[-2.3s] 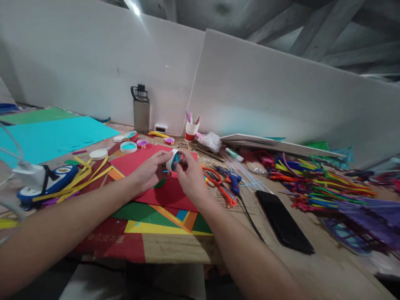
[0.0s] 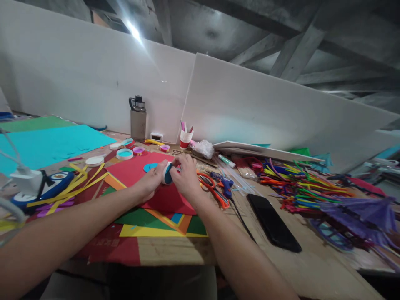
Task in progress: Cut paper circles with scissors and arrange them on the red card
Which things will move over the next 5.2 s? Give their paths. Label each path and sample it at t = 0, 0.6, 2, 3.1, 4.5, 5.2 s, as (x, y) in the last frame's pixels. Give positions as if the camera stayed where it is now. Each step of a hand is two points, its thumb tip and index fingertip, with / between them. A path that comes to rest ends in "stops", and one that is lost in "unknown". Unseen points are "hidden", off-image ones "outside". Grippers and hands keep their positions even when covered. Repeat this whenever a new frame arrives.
white lid with blue lining: (168, 172) (166, 171) (135, 172) hidden (132, 164) (132, 164)
larger blue paper circle: (169, 173) (168, 170) (174, 177) (155, 177) (150, 176) (157, 178)
left hand: (170, 159)/(173, 167) (167, 156)/(170, 167) (152, 165)/(147, 163) (149, 179)/(148, 179) (154, 169)/(151, 174) (155, 168)/(150, 174)
right hand: (174, 168)/(172, 166) (173, 170)/(172, 165) (177, 172)/(175, 169) (152, 181)/(159, 177) (147, 181)/(157, 172) (267, 217)/(282, 215)

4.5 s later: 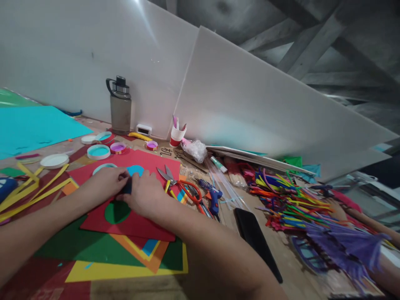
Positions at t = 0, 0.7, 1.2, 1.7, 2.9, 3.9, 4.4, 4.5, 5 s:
larger blue paper circle: (126, 186) (134, 189) stops
black smartphone: (256, 240) (256, 240) (253, 238) (250, 235) (254, 240) (252, 240) (252, 240) (252, 241) (249, 247)
left hand: (131, 177)/(128, 181) (133, 177)/(127, 182) (131, 179)/(127, 182) (132, 178)/(127, 181) (133, 179)/(128, 181) (135, 178)/(129, 180) (108, 148)/(107, 155) (104, 148)/(104, 155) (103, 170)/(104, 172)
right hand: (119, 194)/(135, 180) (251, 236)/(266, 234) unknown

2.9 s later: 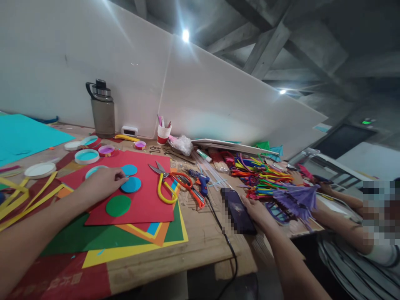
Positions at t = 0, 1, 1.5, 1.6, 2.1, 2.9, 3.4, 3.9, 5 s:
blue paper circle: (129, 170) (129, 170) (129, 170) (129, 170) (129, 170) (126, 163) (131, 164) (127, 162) (151, 149)
black smartphone: (238, 212) (237, 212) (236, 213) (236, 213) (233, 215) (224, 221) stops
purple plastic cap: (106, 150) (106, 150) (106, 150) (106, 150) (106, 150) (106, 150) (106, 150) (106, 150) (118, 160)
left hand: (128, 177)/(123, 181) (130, 177)/(123, 180) (100, 151)/(99, 158) (96, 152)/(96, 159) (95, 174)/(96, 176) (106, 156)/(107, 160) (70, 147)/(74, 147) (102, 159)/(106, 152) (124, 164)/(122, 150)

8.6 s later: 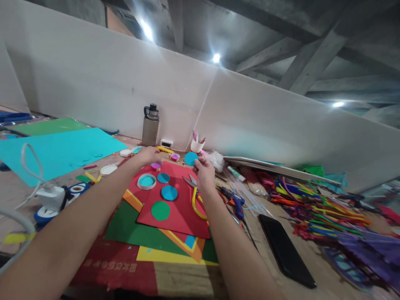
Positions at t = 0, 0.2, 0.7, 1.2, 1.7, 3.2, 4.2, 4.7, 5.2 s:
blue paper circle: (191, 158) (187, 157) (162, 158) (156, 161) (179, 163) (177, 169) stops
left hand: (167, 158)/(163, 154) (179, 148)/(177, 154) (167, 156)/(166, 155) (158, 157)/(159, 157) (186, 161)/(183, 159) (185, 166)/(182, 165) stops
right hand: (195, 158)/(196, 158) (192, 157)/(194, 157) (193, 178)/(197, 174) (202, 196)/(206, 184) (188, 182)/(188, 177) (185, 185)/(185, 190) unknown

